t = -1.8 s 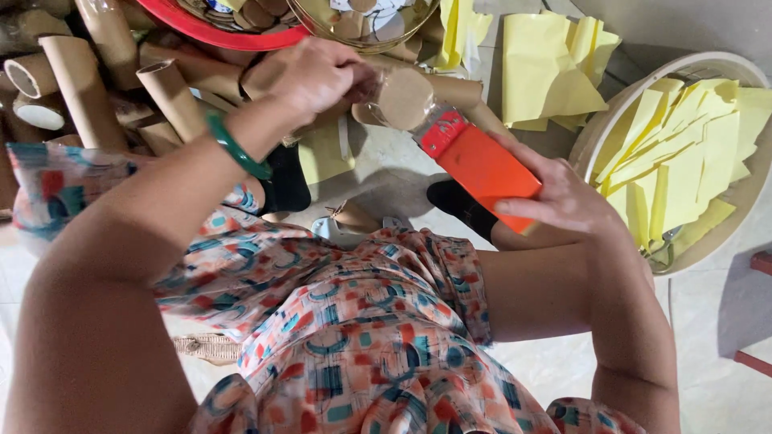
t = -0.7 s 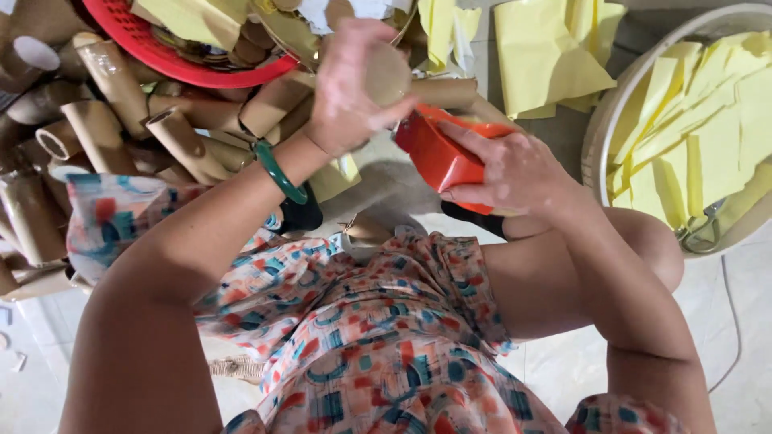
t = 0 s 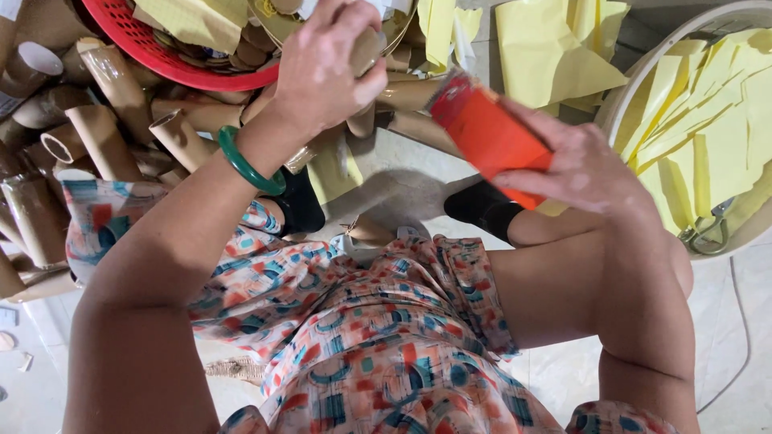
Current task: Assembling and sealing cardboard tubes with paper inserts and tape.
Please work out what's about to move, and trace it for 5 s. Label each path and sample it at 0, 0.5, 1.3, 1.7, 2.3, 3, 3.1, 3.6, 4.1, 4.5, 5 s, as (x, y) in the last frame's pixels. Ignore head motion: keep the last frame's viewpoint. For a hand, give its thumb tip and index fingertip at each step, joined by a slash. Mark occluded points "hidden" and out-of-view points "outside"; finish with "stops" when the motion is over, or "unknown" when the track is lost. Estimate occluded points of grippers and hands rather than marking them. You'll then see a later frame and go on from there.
orange tape dispenser: (492, 139) (531, 97) (550, 90) (562, 84) (540, 93) (529, 97) (529, 98) (541, 94) (521, 98) (536, 52) (536, 29)
long brown cardboard tube with taped cap: (362, 78) (362, 114) (379, 120) (427, 76) (410, 49) (593, 75) stops
left hand: (375, 58)/(368, 29) (364, 30)/(355, 25) (366, 108)/(366, 77) (394, 75)/(378, 35) (353, 109)/(360, 75) (342, 68)/(341, 42) (343, 67)/(341, 42) (347, 74)/(346, 48) (351, 70)/(353, 46) outside outside
right hand: (495, 188)/(501, 107) (527, 144)/(557, 57) (541, 131)/(579, 38) (549, 123)/(585, 28) (534, 136)/(568, 49) (526, 140)/(555, 53) (528, 140)/(554, 53) (537, 135)/(565, 48) (519, 140)/(543, 54) (540, 84)/(567, 11) (534, 49)/outside

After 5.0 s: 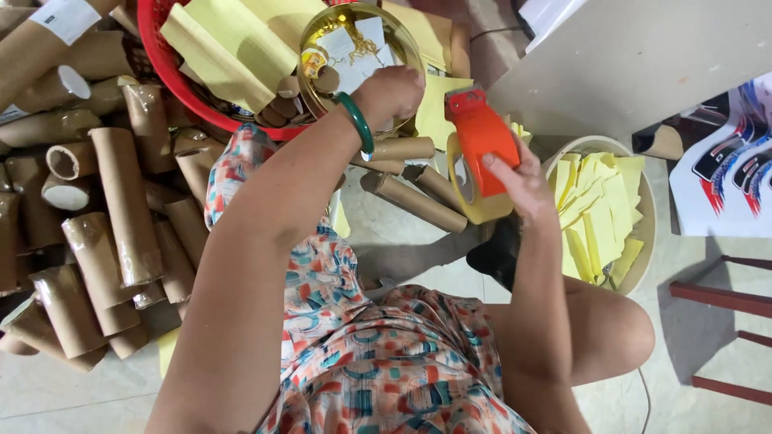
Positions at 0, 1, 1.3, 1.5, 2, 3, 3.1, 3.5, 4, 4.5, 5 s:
orange tape dispenser: (482, 147) (439, 224) (431, 227) (431, 223) (438, 216) (449, 186) (451, 186) (451, 188) (455, 192) (455, 207) (448, 218)
large folded yellow paper sheet: (235, 51) (235, 51) (235, 51) (235, 51) (235, 51) (235, 51) (235, 51) (255, 66) outside outside (458, 54)
small brown cardboard disc: hidden hidden hidden hidden hidden (272, 107) (279, 111) (285, 131) hidden hidden hidden
left hand: (400, 100)/(405, 95) (348, 133)/(345, 122) (344, 152)/(346, 144) (348, 153)/(346, 157) (319, 127)/(326, 110) (285, 138)/(291, 112) (263, 129)/(275, 104) (257, 130)/(265, 113) outside (522, 72)/(540, 72) (529, 126)/(517, 124)
right hand: (483, 160)/(503, 126) (439, 242)/(450, 207) (427, 243)/(441, 208) (426, 242)/(444, 207) (435, 233)/(448, 199) (455, 200)/(463, 181) (457, 199)/(468, 183) (460, 199)/(468, 185) (461, 206)/(472, 185) (455, 225)/(474, 201) (445, 236)/(462, 207)

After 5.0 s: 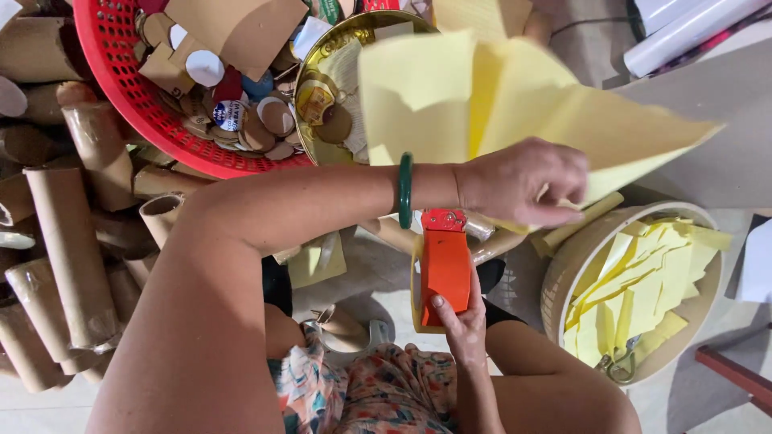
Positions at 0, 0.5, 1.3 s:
orange tape dispenser: (444, 271) (426, 273) (417, 269)
large folded yellow paper sheet: (519, 115) (428, 113) (467, 155)
left hand: (573, 219)/(559, 206) (428, 61)/(435, 6) (464, 163)/(482, 122)
right hand: (435, 297)/(464, 258) (416, 304)/(446, 258) (408, 303)/(436, 256)

